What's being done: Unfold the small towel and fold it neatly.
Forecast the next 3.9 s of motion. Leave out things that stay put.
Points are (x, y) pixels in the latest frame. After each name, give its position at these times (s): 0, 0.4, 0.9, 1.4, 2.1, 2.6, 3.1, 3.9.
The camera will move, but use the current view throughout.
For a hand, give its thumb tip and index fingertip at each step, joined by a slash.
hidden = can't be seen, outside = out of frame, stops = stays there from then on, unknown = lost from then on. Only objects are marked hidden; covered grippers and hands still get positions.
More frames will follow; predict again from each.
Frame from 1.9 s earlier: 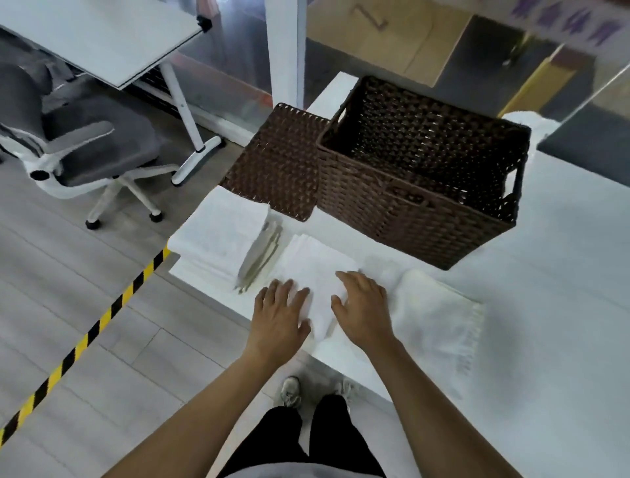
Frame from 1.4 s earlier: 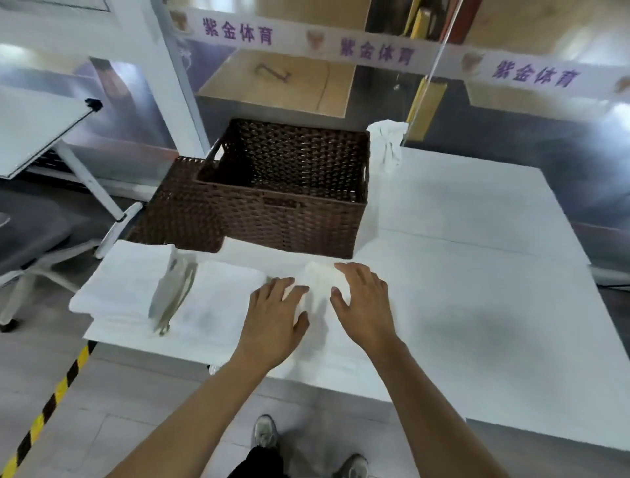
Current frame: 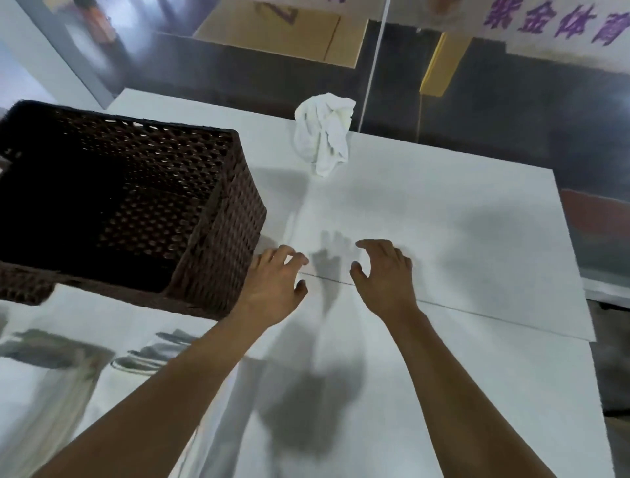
small white towel: (324, 131) (324, 131) (331, 139) (356, 232) (405, 357) outside outside outside
left hand: (300, 283)/(304, 264) (321, 278)/(316, 246) (321, 279)/(314, 245) (333, 296)/(333, 270) (424, 360)/(407, 359) outside outside/(388, 477) unknown
right hand: (357, 267)/(359, 248) (331, 191)/(329, 172) (338, 187)/(336, 189) (370, 297)/(365, 291) (442, 383)/(469, 362) outside outside unknown

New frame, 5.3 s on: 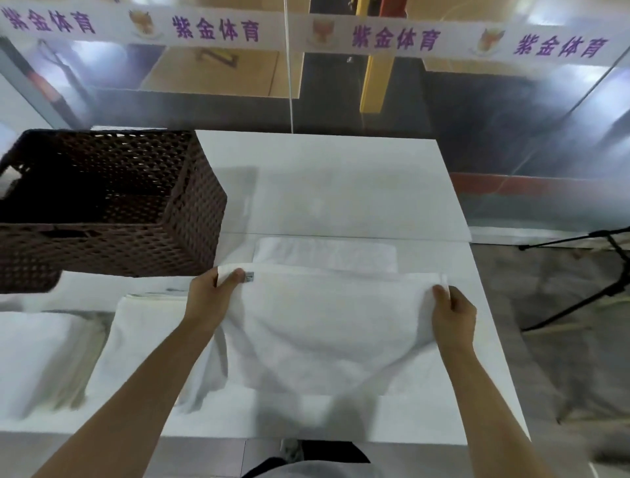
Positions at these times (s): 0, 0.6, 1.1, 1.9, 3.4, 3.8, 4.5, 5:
small white towel: (330, 320) (328, 296) (328, 302) (343, 364) (350, 338) (339, 334) (333, 336) (335, 363)
left hand: (240, 271)/(241, 277) (260, 230)/(259, 230) (266, 316)/(251, 298) (256, 418)/(246, 432) (314, 352)/(305, 331) (308, 310)/(310, 293) (336, 450)/(341, 396) (323, 402)/(319, 397)
right hand: (438, 290)/(447, 310) (401, 241)/(399, 253) (392, 317)/(402, 298) (431, 443)/(434, 451) (387, 327)/(391, 313) (371, 364)/(371, 347) (367, 373)/(367, 358) (394, 376)/(377, 390)

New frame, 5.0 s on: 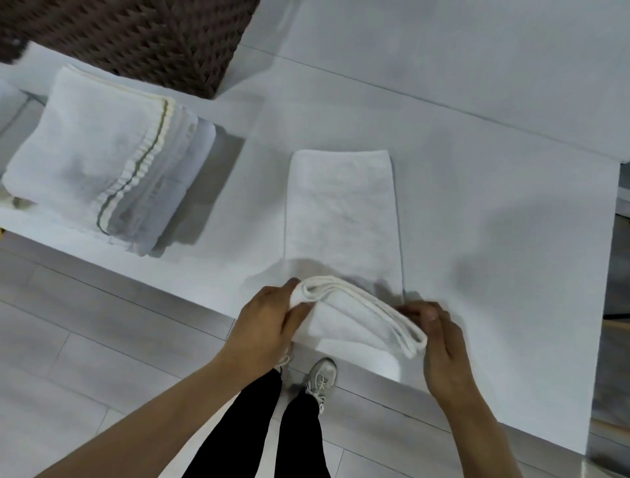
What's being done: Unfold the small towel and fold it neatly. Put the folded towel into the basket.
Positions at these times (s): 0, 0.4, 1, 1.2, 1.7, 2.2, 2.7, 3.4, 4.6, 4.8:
small white towel: (345, 256) (345, 274) (334, 251) (335, 255) (330, 321) (174, 277) outside outside outside outside
left hand: (310, 299)/(308, 293) (287, 243)/(293, 261) (284, 263)/(277, 240) (283, 272)/(271, 260) (273, 320)/(272, 327) (54, 306)/(77, 290) outside outside outside outside
right hand: (431, 302)/(393, 313) (389, 283)/(394, 290) (372, 226)/(389, 225) (381, 255)/(402, 256) (370, 326)/(373, 324) (230, 270)/(241, 271) outside outside outside outside

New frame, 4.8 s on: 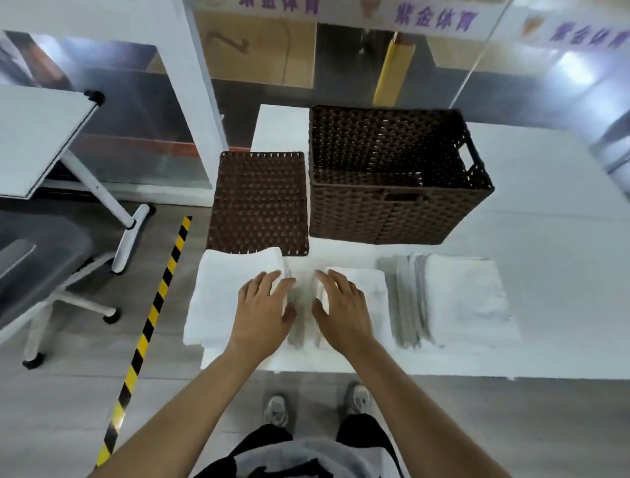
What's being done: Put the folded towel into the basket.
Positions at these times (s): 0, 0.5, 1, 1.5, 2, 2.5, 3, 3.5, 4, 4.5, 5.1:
stack of folded cream-edged towels: (461, 301) (461, 301) (461, 301) (461, 297) (460, 296) (469, 300) (549, 260) (552, 137) (411, 106) (361, 158) (351, 174)
left hand: (288, 309)/(290, 284) (406, 298)/(409, 276) (454, 311)/(457, 287) (452, 303)/(448, 280) (454, 296)/(451, 277) (463, 296)/(461, 279) (540, 262)/(539, 235) (529, 145)/(542, 107) (396, 109)/(398, 83) (349, 158)/(351, 141) (342, 189)/(340, 171)
right hand: (318, 299)/(321, 270) (432, 299)/(433, 272) (483, 303)/(482, 283) (471, 296)/(476, 273) (469, 293)/(472, 269) (477, 301)/(482, 272) (567, 260)/(579, 225) (580, 135)/(597, 90) (422, 107)/(434, 73) (368, 155)/(372, 137) (364, 184)/(363, 162)

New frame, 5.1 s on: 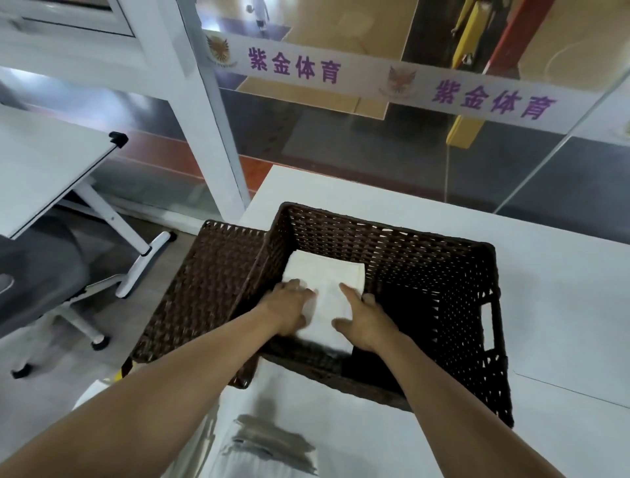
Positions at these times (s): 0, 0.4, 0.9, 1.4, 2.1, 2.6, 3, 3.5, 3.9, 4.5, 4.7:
stack of folded white towels: (271, 453) (271, 453) (271, 453) (271, 453) (271, 453) (281, 456) (283, 477) outside outside outside (300, 436)
left hand: (302, 318)/(312, 288) (296, 325)/(312, 301) (258, 421)/(274, 394) outside outside outside outside outside outside outside outside
right hand: (334, 319)/(344, 282) (338, 322)/(344, 284) (321, 421)/(332, 376) outside outside outside outside outside outside outside outside

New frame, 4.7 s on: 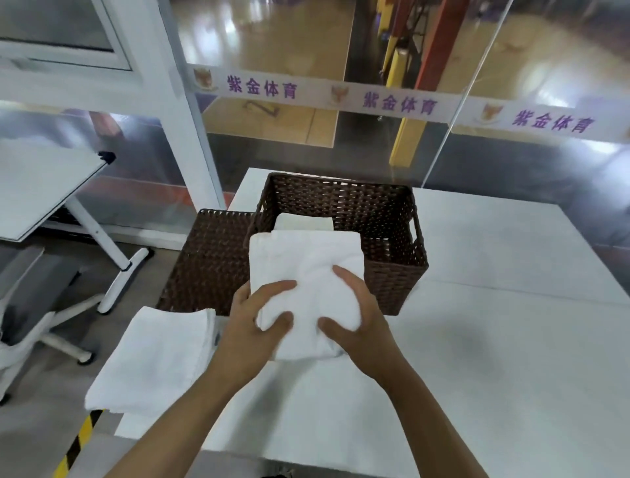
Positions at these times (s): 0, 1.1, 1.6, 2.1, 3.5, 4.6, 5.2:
small white towel: (153, 360) (153, 360) (153, 360) (153, 360) (184, 359) (273, 347) (294, 350)
stack of folded white towels: (306, 292) (367, 237) stops
stack of folded white towels: (160, 372) (160, 372) (160, 372) (160, 372) (178, 373) (269, 361) (289, 366)
left hand: (290, 316)/(294, 286) (358, 252)/(358, 240) (354, 255)/(358, 240) (352, 237)/(350, 227) (144, 368)/(141, 337) (241, 356)/(227, 345) (261, 367)/(261, 335)
right hand: (322, 321)/(339, 272) (372, 246)/(378, 230) (377, 254)/(375, 244) (376, 237)/(373, 220) (199, 352)/(202, 328) (278, 360)/(303, 332) (288, 359)/(310, 358)

